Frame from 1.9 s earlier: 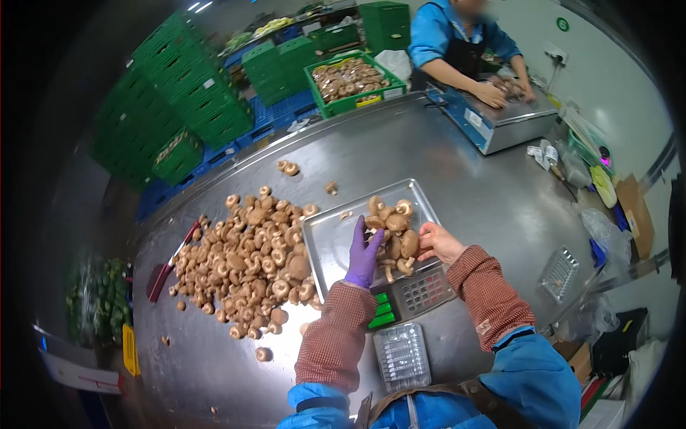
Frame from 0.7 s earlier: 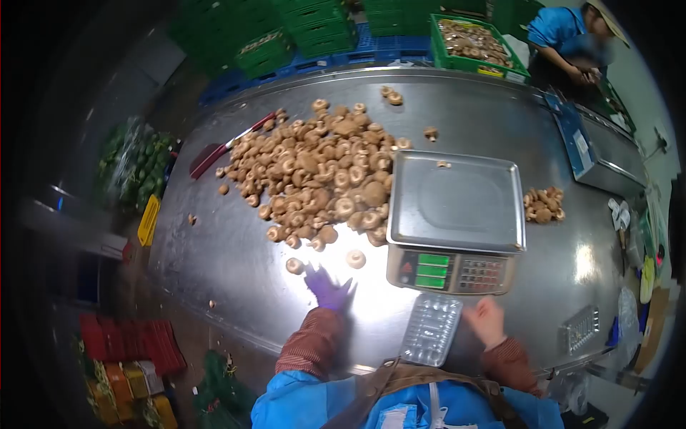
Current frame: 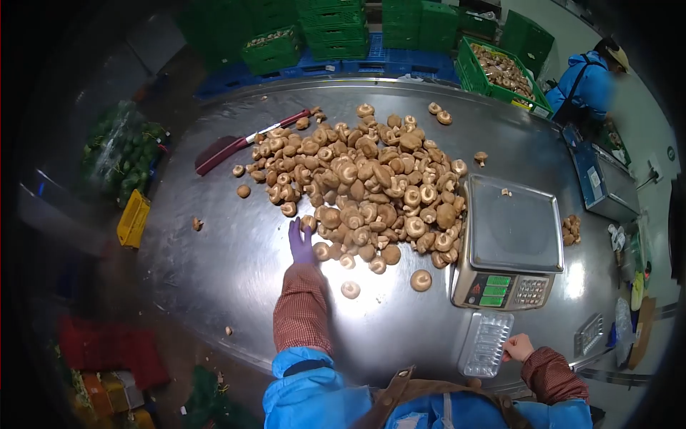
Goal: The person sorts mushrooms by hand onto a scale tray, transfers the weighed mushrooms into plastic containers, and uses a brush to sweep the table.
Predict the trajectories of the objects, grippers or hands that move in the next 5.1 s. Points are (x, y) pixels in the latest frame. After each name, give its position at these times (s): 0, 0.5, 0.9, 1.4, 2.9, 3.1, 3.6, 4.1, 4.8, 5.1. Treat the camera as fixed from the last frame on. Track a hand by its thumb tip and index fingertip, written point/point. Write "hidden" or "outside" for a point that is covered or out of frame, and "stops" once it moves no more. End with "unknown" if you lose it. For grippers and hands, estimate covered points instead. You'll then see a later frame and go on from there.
clear plastic mushroom tray: (486, 343) (481, 343) (473, 336) (406, 280) (517, 233) stops
left hand: (307, 227)/(299, 219) (351, 239)/(347, 225) (357, 253)/(344, 234) (389, 271)/(384, 254) (461, 236)/(453, 216) (428, 280)/(420, 260) (506, 276)/(504, 253) (524, 255)/(523, 235) (444, 212)/(436, 199) (539, 217)/(529, 201)
right hand: (503, 345)/(504, 352) (501, 343)/(501, 349) (490, 328)/(497, 309) (424, 279)/(422, 269) (536, 249)/(536, 226) (546, 252)/(545, 233) (543, 251)/(540, 239) (542, 250)/(539, 239) (546, 252)/(544, 242) (542, 223)/(548, 200)

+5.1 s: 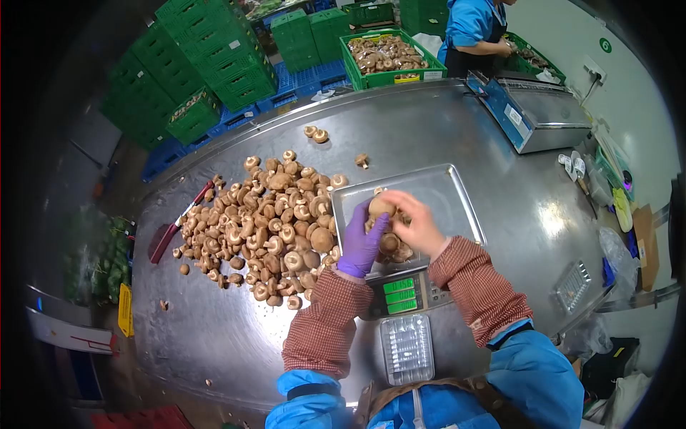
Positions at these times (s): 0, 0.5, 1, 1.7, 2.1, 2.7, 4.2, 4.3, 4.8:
clear plastic mushroom tray: (390, 236) (390, 236) (390, 236) (392, 226) (402, 228) (527, 210) (515, 89) stops
left hand: (383, 216)/(371, 201) (316, 250)/(305, 235) (318, 250)/(301, 237) (380, 225)/(363, 213) (395, 225)/(377, 213) (521, 186)/(511, 189) (258, 280)/(248, 266) (268, 287)/(250, 271) (279, 297)/(265, 278)
right hand: (390, 221)/(386, 193) (399, 201)/(397, 187) (423, 196)/(422, 187) (403, 205)/(406, 188) (406, 213)/(420, 196) (536, 202)/(533, 201) (437, 353)/(441, 357) (440, 351)/(444, 357) (444, 354)/(444, 359)

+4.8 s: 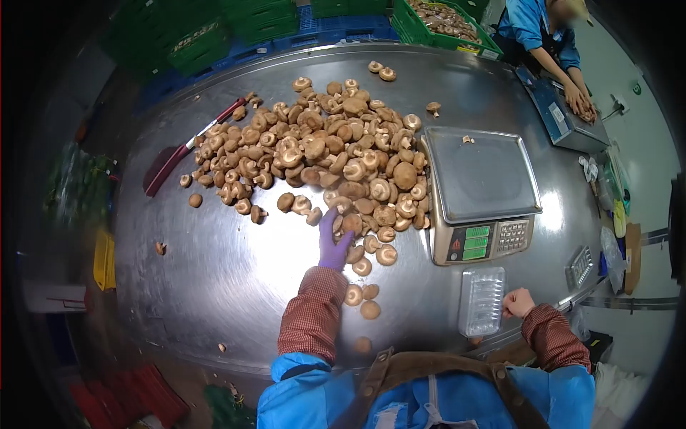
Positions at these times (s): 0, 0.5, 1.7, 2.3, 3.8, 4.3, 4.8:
clear plastic mushroom tray: (481, 301) (382, 237) (496, 180) (503, 182) (512, 175) (548, 177) (541, 165)
left hand: (353, 233)/(335, 209) (361, 233)/(349, 215) (471, 180)/(463, 167) (481, 184)/(469, 164) (507, 167)/(492, 153) (552, 153)/(537, 158) (482, 182)/(470, 161)
right hand: (504, 302)/(504, 307) (400, 234)/(405, 216) (504, 186)/(496, 175) (509, 168)/(512, 153) (527, 168)/(537, 160) (551, 174)/(563, 175) (553, 189)/(564, 184)

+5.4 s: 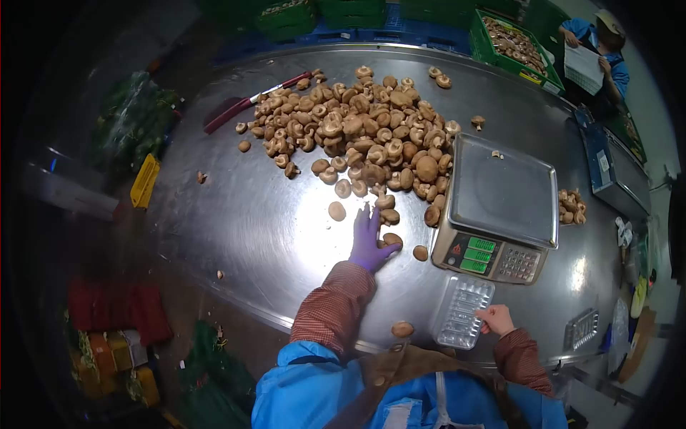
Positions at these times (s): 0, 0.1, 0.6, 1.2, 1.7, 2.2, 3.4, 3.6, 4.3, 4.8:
clear plastic mushroom tray: (463, 311) (463, 311) (457, 313) (450, 306) (379, 215) (367, 198) (492, 193) (500, 197) (500, 193) (509, 193)
left hand: (398, 246)/(377, 209) (381, 260)/(356, 220) (392, 259)/(378, 226) (389, 226)/(381, 195) (364, 195)/(353, 174) (340, 175)/(343, 168) (481, 204)/(466, 174) (484, 204)/(469, 172) (426, 242)/(420, 222) (503, 193)/(501, 163)
right hand: (479, 311)/(484, 320) (480, 314)/(484, 322) (476, 314)/(481, 323) (484, 301)/(484, 302) (404, 213)/(413, 197) (386, 201)/(392, 191) (504, 198)/(502, 187) (517, 207)/(517, 197) (524, 201)/(524, 175) (512, 195)/(525, 174)

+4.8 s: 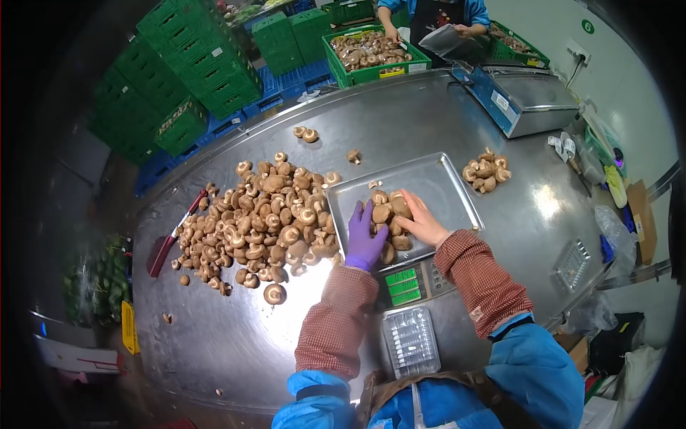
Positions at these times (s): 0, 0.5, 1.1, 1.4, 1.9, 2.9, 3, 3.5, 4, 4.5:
clear plastic mushroom tray: (389, 223) (386, 226) (386, 226) (386, 226) (386, 226) (386, 226) (386, 226) (386, 226) (478, 204) (524, 206)
large brown mushroom: hidden hidden (339, 247) (409, 220) (376, 212) (382, 215) (382, 215) (382, 215) (480, 193) hidden
left hand: (385, 225)/(368, 199) (338, 271)/(314, 255) (334, 256)/(323, 245) (379, 220)/(366, 204) (317, 234)/(298, 225) (386, 238)/(375, 236) (365, 244)/(362, 238) (345, 250)/(327, 238) (469, 201)/(451, 187) (523, 197)/(500, 191)
right hand: (398, 219)/(403, 189) (445, 228)/(449, 215) (421, 247)/(424, 228) (401, 234)/(420, 199) (376, 227)/(382, 195) (411, 222)/(415, 207) (414, 224)/(417, 209) (399, 219)/(411, 195) (481, 204)/(499, 187) (517, 211)/(534, 207)

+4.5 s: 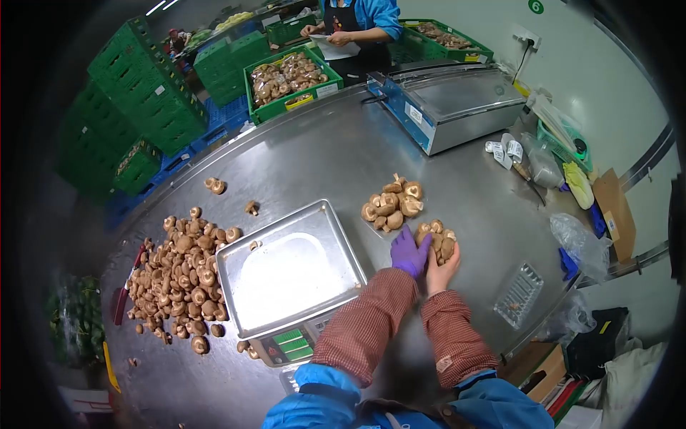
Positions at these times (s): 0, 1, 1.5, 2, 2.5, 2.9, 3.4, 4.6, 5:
clear plastic mushroom tray: (435, 245) (388, 219) stops
clear plastic mushroom tray: (319, 392) (316, 393) (315, 395) (311, 395) (248, 366) (219, 332) (198, 353) (252, 291) (291, 288)
left hand: (431, 236)/(406, 228) (261, 367)/(249, 352) (183, 346)/(165, 340) (181, 325)/(175, 315) (188, 331)/(179, 320) (192, 331)/(188, 320) (176, 354)/(174, 335) (229, 298)/(219, 282) (275, 274)/(273, 259)
right hand: (428, 250)/(453, 242) (324, 394)/(337, 393) (324, 394)/(332, 398) (321, 393)/(328, 398) (256, 365)/(251, 345) (224, 319)/(222, 310) (212, 337)/(212, 326) (290, 277)/(299, 257) (300, 274)/(315, 255)

